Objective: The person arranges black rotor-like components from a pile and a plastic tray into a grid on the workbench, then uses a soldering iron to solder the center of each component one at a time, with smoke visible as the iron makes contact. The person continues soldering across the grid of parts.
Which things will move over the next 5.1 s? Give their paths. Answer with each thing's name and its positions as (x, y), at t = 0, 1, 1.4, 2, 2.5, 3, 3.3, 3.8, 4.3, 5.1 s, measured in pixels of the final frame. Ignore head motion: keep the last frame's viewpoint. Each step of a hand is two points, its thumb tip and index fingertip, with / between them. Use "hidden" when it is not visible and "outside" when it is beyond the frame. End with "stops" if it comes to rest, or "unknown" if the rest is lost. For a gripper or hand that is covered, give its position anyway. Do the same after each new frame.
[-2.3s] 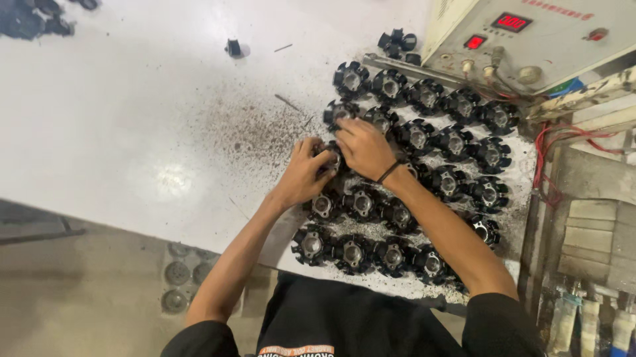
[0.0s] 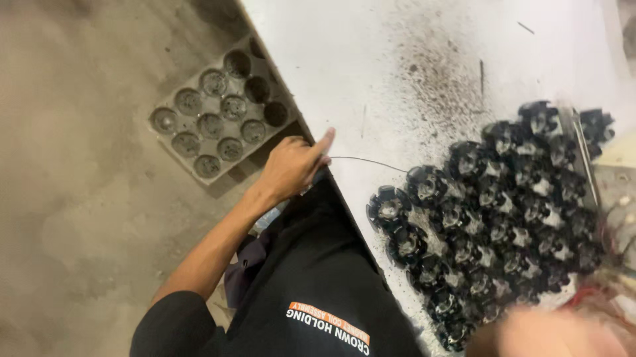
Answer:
thin silver solder wire: (366, 161) (416, 197) (334, 232) (412, 351) (408, 355) outside outside outside outside outside
left hand: (330, 164)/(334, 135) (271, 137)/(268, 142) (289, 165)/(286, 164) (410, 346)/(405, 350) (411, 350)/(406, 351) outside (412, 356)/outside outside (416, 356)/outside outside
right hand: (509, 340)/(592, 305) (446, 293)/(450, 280) unknown

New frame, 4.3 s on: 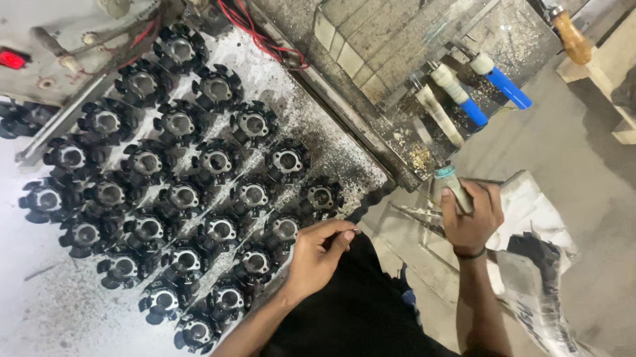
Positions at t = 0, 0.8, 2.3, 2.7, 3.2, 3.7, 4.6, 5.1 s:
thin silver solder wire: (356, 231) (376, 234) (322, 220) (326, 214) (288, 185) (304, 184) (266, 149) (267, 140)
blue-handled soldering iron with long cream collar: (455, 92) (466, 198) (416, 243) (385, 264) (394, 202) (359, 197) (343, 148) (283, 149)
cream soldering iron with teal ring: (451, 184) (417, 135) stops
left hand: (353, 235)/(357, 231) (368, 237)/(373, 232) (314, 235)/(315, 219) (322, 235)/(324, 219) (275, 204)/(278, 178) (296, 202)/(297, 187) (255, 166)/(256, 147) (266, 157)/(263, 140)
right hand: (443, 181)/(459, 174) (451, 202)/(476, 199) (413, 248)/(410, 225) (385, 261)/(385, 232) (398, 206)/(394, 188) (363, 198)/(361, 178) (356, 147)/(355, 134) (300, 150)/(300, 127)

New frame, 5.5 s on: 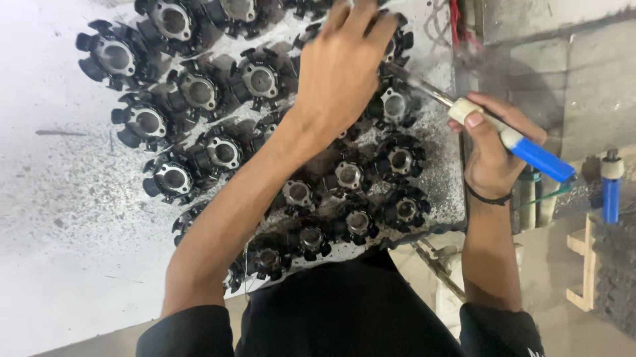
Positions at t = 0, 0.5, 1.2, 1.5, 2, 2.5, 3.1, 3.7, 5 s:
thin silver solder wire: (229, 281) (246, 266) (252, 274) (249, 252) hidden hidden (242, 264) (247, 256) (246, 274)
blue-handled soldering iron with long cream collar: (489, 127) (487, 105) (484, 79) (515, 66) (489, 16) outside (427, 16) outside (415, 82)
left hand: (366, 45)/(393, 21) (358, 69)/(372, 59) (361, 57)/(370, 45) (378, 11)/(374, 8) outside outside (283, 12)/outside (294, 5)/outside (308, 79)/(322, 55)
right hand: (480, 122)/(481, 105) (461, 92)/(463, 73) (448, 71)/(453, 50) (497, 46)/(491, 28) (467, 6)/outside outside (405, 9)/outside outside (382, 78)/(389, 61)

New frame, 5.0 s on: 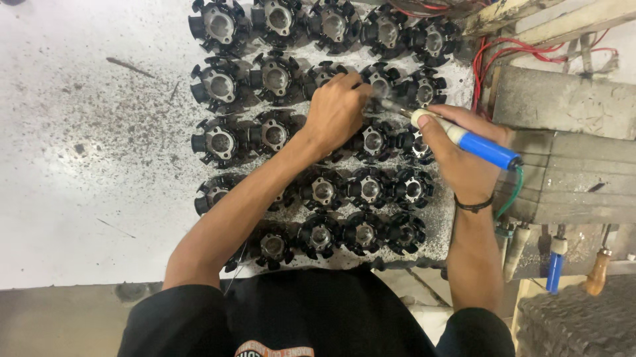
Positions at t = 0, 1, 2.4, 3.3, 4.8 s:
thin silver solder wire: (238, 263) hidden (248, 246) (237, 260) (199, 251)
blue-handled soldering iron with long cream collar: (449, 132) (427, 216) (431, 296) (438, 323) (395, 275)
left hand: (352, 107)/(371, 93) (349, 165)/(362, 150) (325, 223)/(342, 212) (317, 247)/(330, 234) (277, 225)/(287, 210)
right hand: (427, 121)/(433, 112) (410, 200)/(420, 184) (427, 289)/(426, 269) (418, 306)/(421, 286) (390, 277)/(393, 256)

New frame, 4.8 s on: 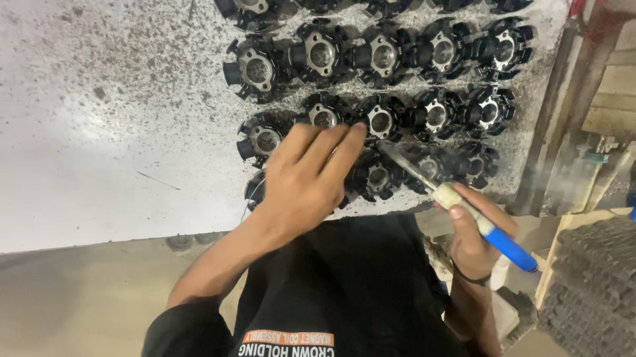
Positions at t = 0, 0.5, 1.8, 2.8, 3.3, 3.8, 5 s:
thin silver solder wire: (252, 194) (268, 189) (280, 190) (264, 189) (267, 192) (267, 149) (258, 144)
blue-handled soldering iron with long cream collar: (465, 210) (464, 209) (474, 137) (500, 57) outside outside outside
left hand: (336, 160)/(349, 140) (350, 156)/(360, 137) (355, 91)/(362, 80) (353, 15)/(364, 1) (369, 12)/outside outside outside
right hand: (460, 213)/(461, 189) (454, 204)/(460, 184) (460, 127)/(468, 107) (486, 51)/(500, 28) (481, 1)/outside outside outside

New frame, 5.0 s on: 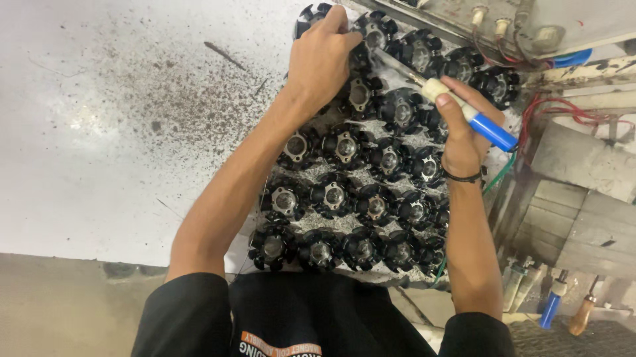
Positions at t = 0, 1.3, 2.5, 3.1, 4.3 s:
thin silver solder wire: (266, 198) (252, 224) (242, 242) hidden hidden
blue-handled soldering iron with long cream collar: (452, 103) (481, 84) (464, 160) (417, 215) (405, 256)
left hand: (342, 50)/(355, 43) (349, 56)/(349, 47) (325, 105)/(333, 105) (322, 160)/(332, 151) (316, 212)/(321, 195)
right hand: (442, 100)/(447, 82) (466, 73)/(466, 59) (451, 154)/(451, 134) (404, 208)/(411, 188) (395, 251)/(402, 231)

